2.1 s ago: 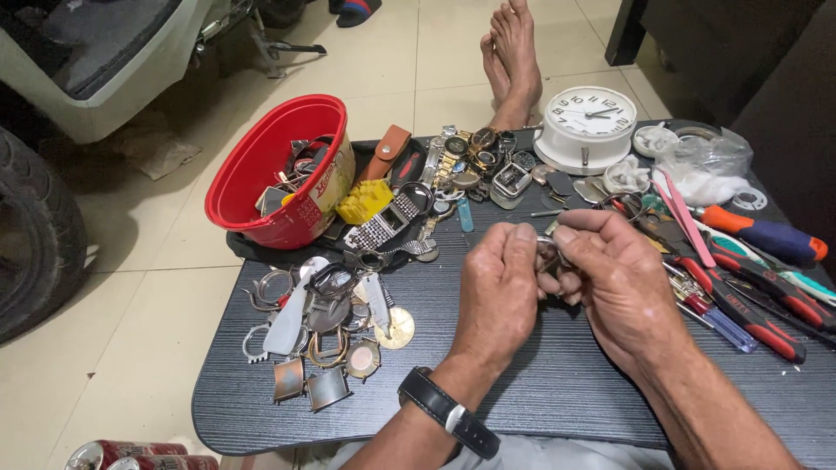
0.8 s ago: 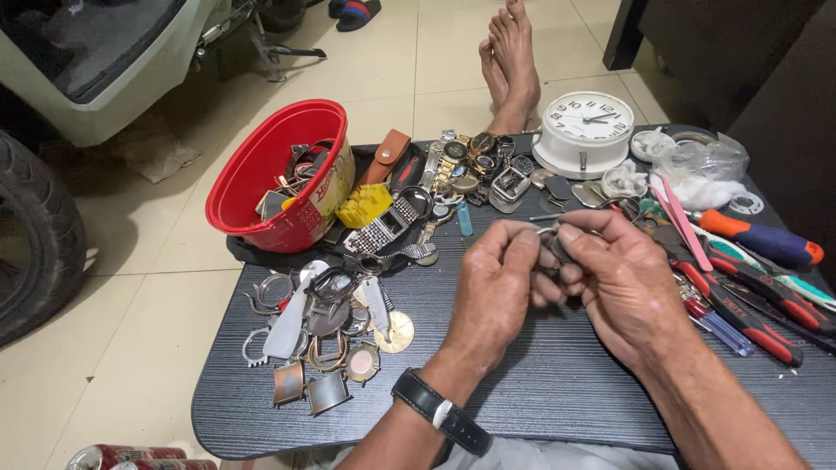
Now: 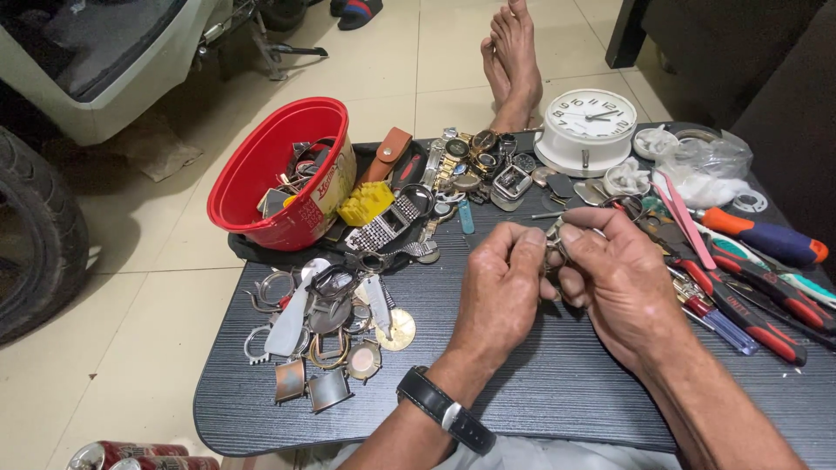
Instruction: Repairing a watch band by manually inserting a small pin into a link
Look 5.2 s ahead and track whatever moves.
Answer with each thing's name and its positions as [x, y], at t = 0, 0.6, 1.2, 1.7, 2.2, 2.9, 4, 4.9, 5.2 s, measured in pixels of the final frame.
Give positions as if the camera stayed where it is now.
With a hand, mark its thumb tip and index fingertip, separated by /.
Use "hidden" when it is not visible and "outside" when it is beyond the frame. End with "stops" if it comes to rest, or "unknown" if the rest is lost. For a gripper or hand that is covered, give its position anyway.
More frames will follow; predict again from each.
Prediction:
left hand: [539, 238]/[549, 254] [549, 240]/[553, 258] [540, 233]/[544, 256] [528, 224]/[532, 254] [546, 235]/[549, 252] [550, 240]/[555, 258] [540, 243]/[541, 240] stops
right hand: [571, 236]/[566, 217] [574, 229]/[571, 220] [568, 240]/[565, 217] [561, 246]/[560, 216] [579, 229]/[578, 217] [583, 222]/[576, 216] [575, 238]/[574, 212] [579, 221]/[587, 213] [572, 221]/[576, 210]

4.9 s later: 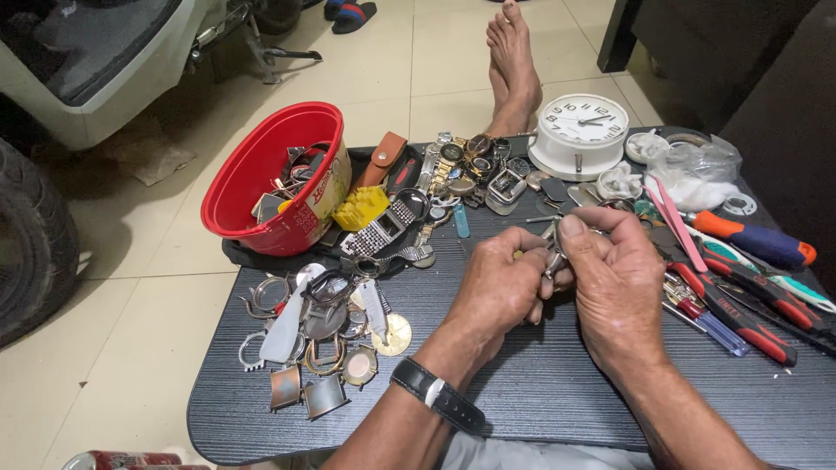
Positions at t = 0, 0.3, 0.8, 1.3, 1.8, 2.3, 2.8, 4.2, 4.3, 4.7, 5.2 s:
silver metal watch case: [555, 264] [553, 256] [564, 262] [552, 255] [544, 248] [546, 252] [552, 250] [556, 259] [556, 257] [560, 255] [567, 255]
small dark gray sandpaper piece: hidden hidden hidden hidden hidden [560, 233] [560, 254] [562, 251] [559, 249] [569, 246] [581, 242]
left hand: [541, 253]/[553, 253] [540, 248]/[553, 246] [548, 252]/[546, 246] [536, 246]/[538, 240] [530, 241]/[531, 232] [537, 240]/[546, 238] [539, 252]/[546, 248] [546, 256]/[552, 257] [545, 260]/[557, 257] [552, 261]/[553, 257] [556, 263]/[563, 260]
right hand: [575, 225]/[583, 217] [568, 225]/[572, 214] [575, 231]/[566, 220] [567, 232]/[554, 224] [579, 228]/[575, 223] [578, 221]/[564, 225] [567, 236]/[568, 238] [569, 239]/[570, 236] [568, 236]/[571, 233] [578, 239]/[584, 239] [594, 225]/[605, 223]

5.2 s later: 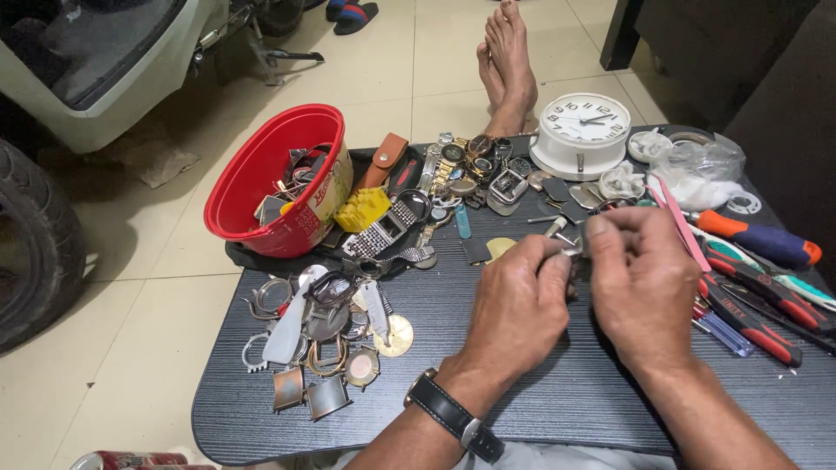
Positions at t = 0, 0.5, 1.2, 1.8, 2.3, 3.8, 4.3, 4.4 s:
right hand: [597, 226]/[608, 224] [580, 240]/[583, 241] [582, 233]/[564, 246] [584, 235]/[580, 229] [600, 230]/[597, 228] [576, 244]/[573, 243] [588, 230]/[586, 232] [580, 240]/[581, 238]

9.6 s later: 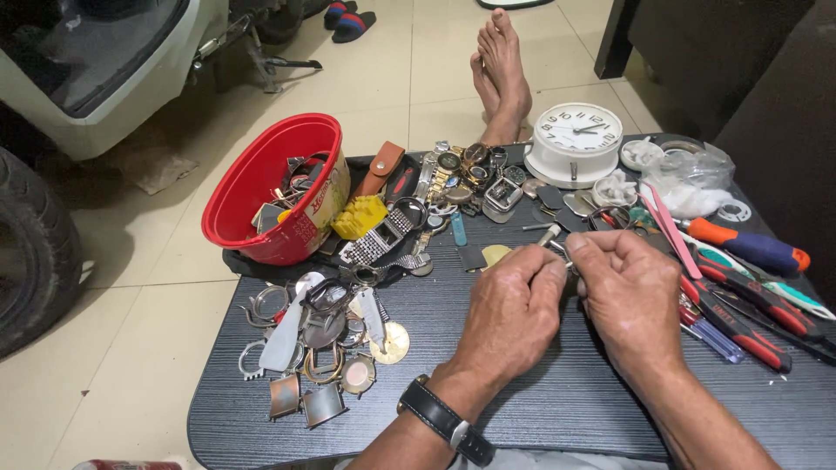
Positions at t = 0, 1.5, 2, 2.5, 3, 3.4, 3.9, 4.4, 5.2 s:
small dark gray sandpaper piece: hidden hidden hidden [576, 254] [569, 264] [563, 272] [567, 268] [571, 263] hidden
left hand: [555, 270]/[560, 278] [542, 261]/[556, 275] [537, 263]/[555, 277] [538, 253]/[557, 265] [546, 264]/[554, 279] [544, 262]/[555, 270] [557, 271]/[562, 283] [547, 264]/[558, 279] [547, 268]/[554, 279]
right hand: [576, 247]/[571, 251] [575, 242]/[570, 241] [574, 244]/[566, 245] [588, 240]/[580, 240] [571, 249]/[565, 250] [569, 256]/[559, 247] [583, 241]/[577, 247] [592, 252]/[591, 242] [572, 255]/[559, 243]

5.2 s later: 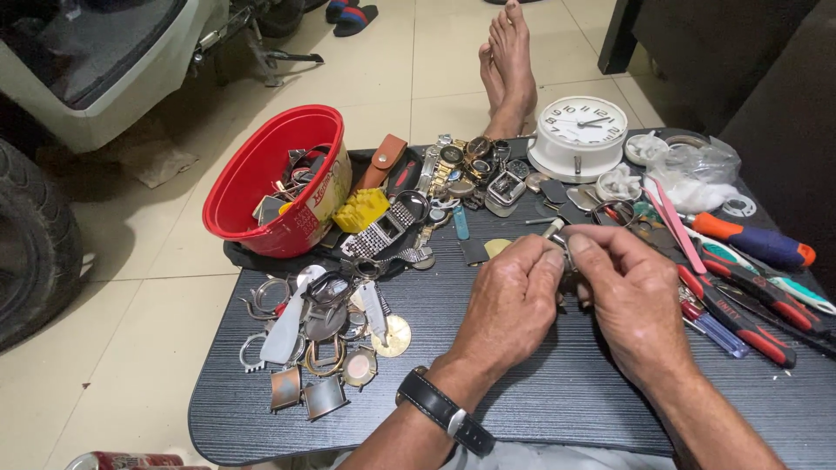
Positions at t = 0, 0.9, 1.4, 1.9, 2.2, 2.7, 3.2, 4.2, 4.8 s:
right hand: [576, 248]/[563, 236] [584, 238]/[583, 235] [579, 239]/[580, 233] [571, 250]/[556, 241] [573, 253]/[558, 240] [577, 240]/[568, 224] [579, 242]/[569, 229] [567, 241]/[566, 232] [569, 246]/[566, 236]

